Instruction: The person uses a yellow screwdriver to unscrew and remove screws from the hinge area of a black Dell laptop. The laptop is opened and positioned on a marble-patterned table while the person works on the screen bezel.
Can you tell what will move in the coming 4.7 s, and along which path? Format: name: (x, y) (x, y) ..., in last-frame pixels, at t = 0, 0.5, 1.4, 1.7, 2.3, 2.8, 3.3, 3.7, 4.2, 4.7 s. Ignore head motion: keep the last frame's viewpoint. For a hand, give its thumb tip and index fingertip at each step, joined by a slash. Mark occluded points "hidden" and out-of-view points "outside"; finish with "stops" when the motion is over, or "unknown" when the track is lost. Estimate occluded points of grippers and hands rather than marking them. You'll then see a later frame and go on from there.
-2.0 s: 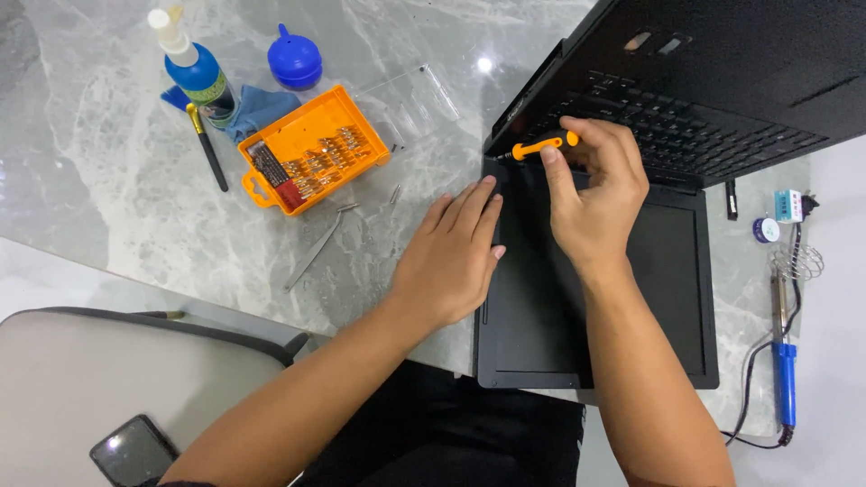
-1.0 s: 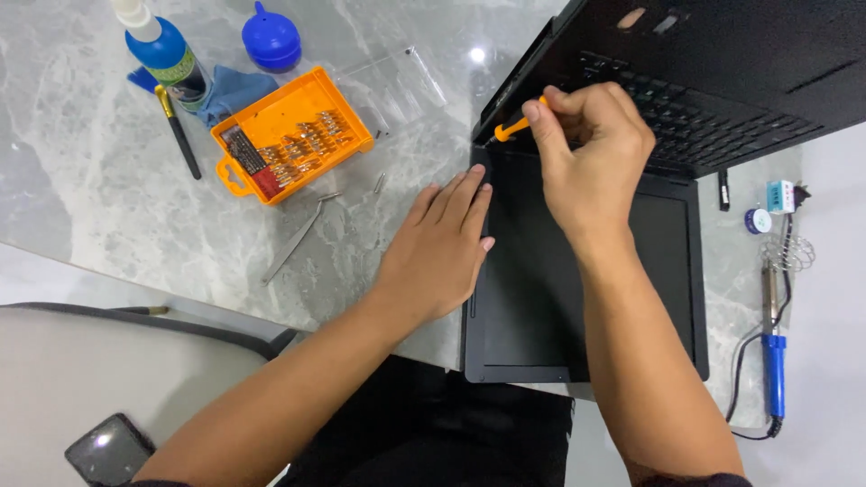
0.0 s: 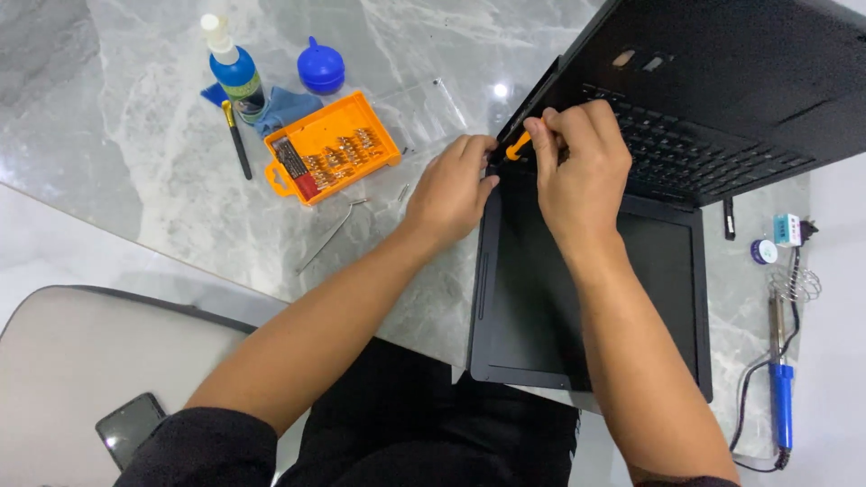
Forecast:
left hand: (493, 175)/(493, 143) (493, 178)/(496, 160) (498, 175)/(498, 161) (497, 177)/(502, 162) (500, 168)/(504, 152) (496, 177)/(493, 148) (494, 175)/(501, 161) stops
right hand: (534, 116)/(546, 126) (533, 119)/(553, 138) (538, 121)/(550, 121) (550, 118)/(554, 121) (539, 119)/(557, 129) (541, 128)/(553, 125) (550, 130)/(554, 115) (543, 120)/(555, 118) (554, 135)/(559, 127) (541, 136)/(547, 123)

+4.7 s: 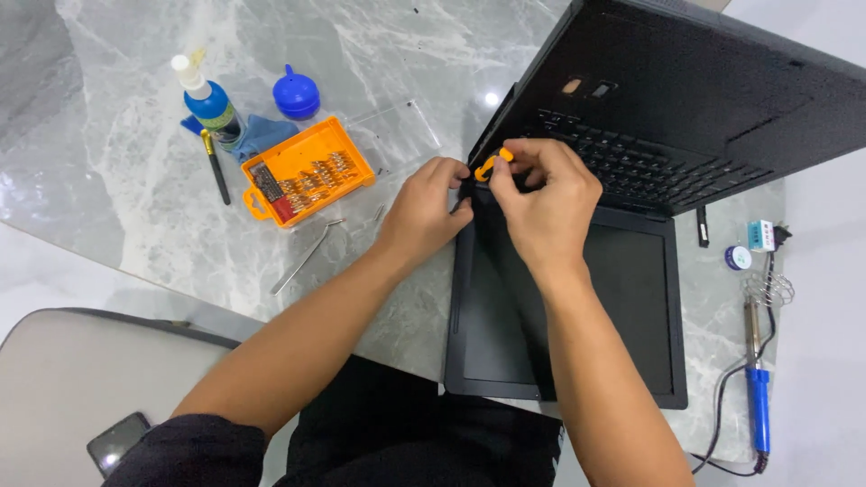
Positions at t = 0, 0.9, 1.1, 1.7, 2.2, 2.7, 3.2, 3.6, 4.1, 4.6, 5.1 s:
right hand: (502, 157)/(505, 145) (511, 148)/(512, 149) (507, 155)/(509, 150) (501, 155)/(507, 147) (504, 145)/(510, 141) (504, 150)/(506, 131) (518, 153)/(528, 147) (522, 145)/(531, 152) (504, 161)/(499, 145) (503, 160)/(521, 145) (508, 151)/(517, 157)

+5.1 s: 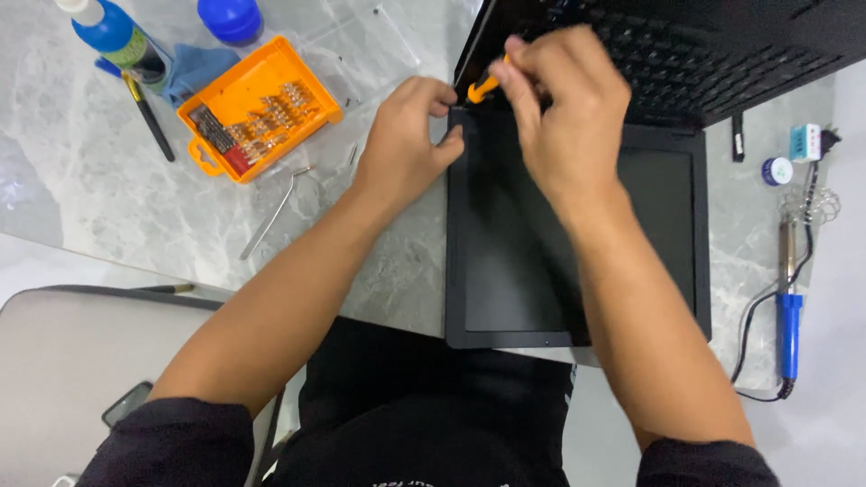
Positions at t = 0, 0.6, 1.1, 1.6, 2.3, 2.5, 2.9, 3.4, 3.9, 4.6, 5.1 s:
right hand: (498, 57)/(511, 64) (500, 56)/(503, 53) (488, 52)/(498, 53) (495, 53)/(504, 56) (501, 63)/(496, 53) (493, 62)/(499, 56) (499, 59)/(499, 54) (499, 63)/(497, 46) (488, 61)/(503, 65) (492, 57)/(501, 46) (491, 67)/(493, 45)

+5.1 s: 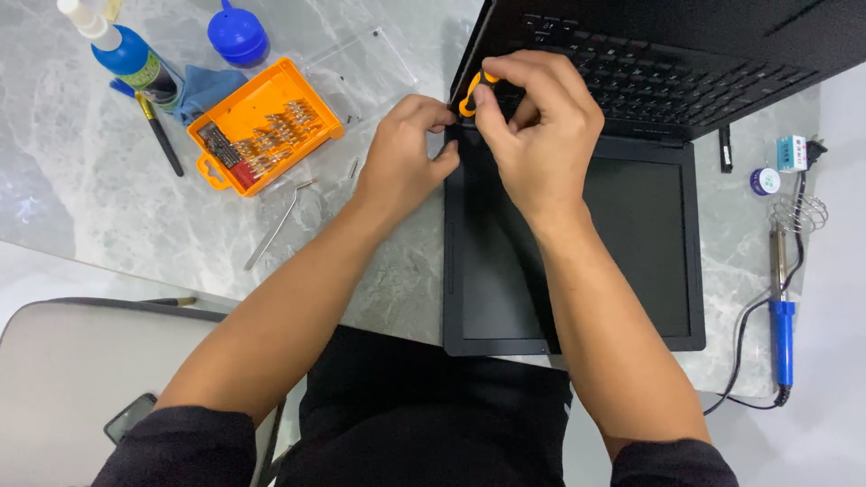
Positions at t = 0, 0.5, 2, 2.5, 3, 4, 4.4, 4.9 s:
yellow and black screwdriver: (474, 93) (475, 97) (477, 101) (496, 102) (530, 121) (507, 149) (480, 152) (473, 153)
right hand: (485, 86)/(485, 67) (481, 78)/(491, 64) (478, 95)/(490, 78) (515, 86)/(531, 67) (570, 97)/(583, 88) (498, 151)/(507, 141) (477, 163)/(479, 147) (479, 166)/(479, 159)

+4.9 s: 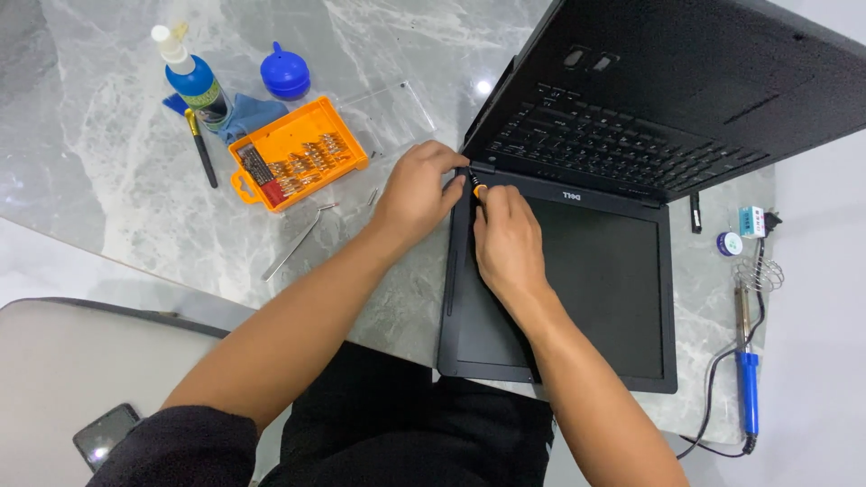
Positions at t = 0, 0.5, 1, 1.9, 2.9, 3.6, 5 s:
yellow and black screwdriver: (480, 193) (526, 180) (515, 160) (502, 150) (491, 144) stops
right hand: (484, 206)/(485, 200) (519, 186)/(517, 167) (514, 157)/(527, 140) (494, 150)/(516, 129) (502, 122)/(514, 131) (500, 128)/(503, 126) (501, 131)/(504, 114)

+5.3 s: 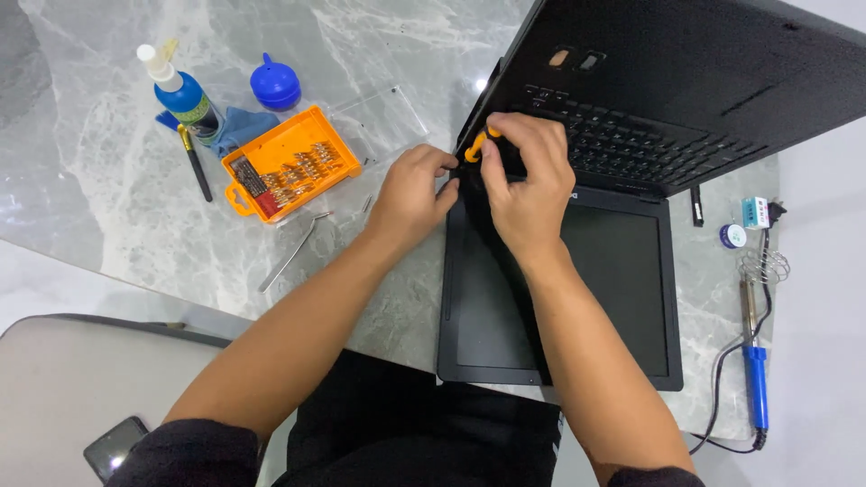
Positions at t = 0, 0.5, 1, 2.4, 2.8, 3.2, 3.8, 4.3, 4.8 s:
yellow and black screwdriver: (479, 143) (534, 150) (671, 213) (502, 188) (498, 189) (501, 191) (533, 155) (503, 151) (502, 149)
left hand: (455, 180)/(456, 163) (455, 177)/(458, 164) (456, 166)/(456, 169) (469, 185)/(470, 166) stops
right hand: (488, 135)/(487, 117) (561, 145)/(582, 122) (710, 209)/(732, 206) (498, 195)/(502, 185) (497, 199)/(503, 195) (498, 201)/(504, 193) (529, 171)/(548, 124) (495, 162)/(508, 129) (496, 159)/(509, 125)

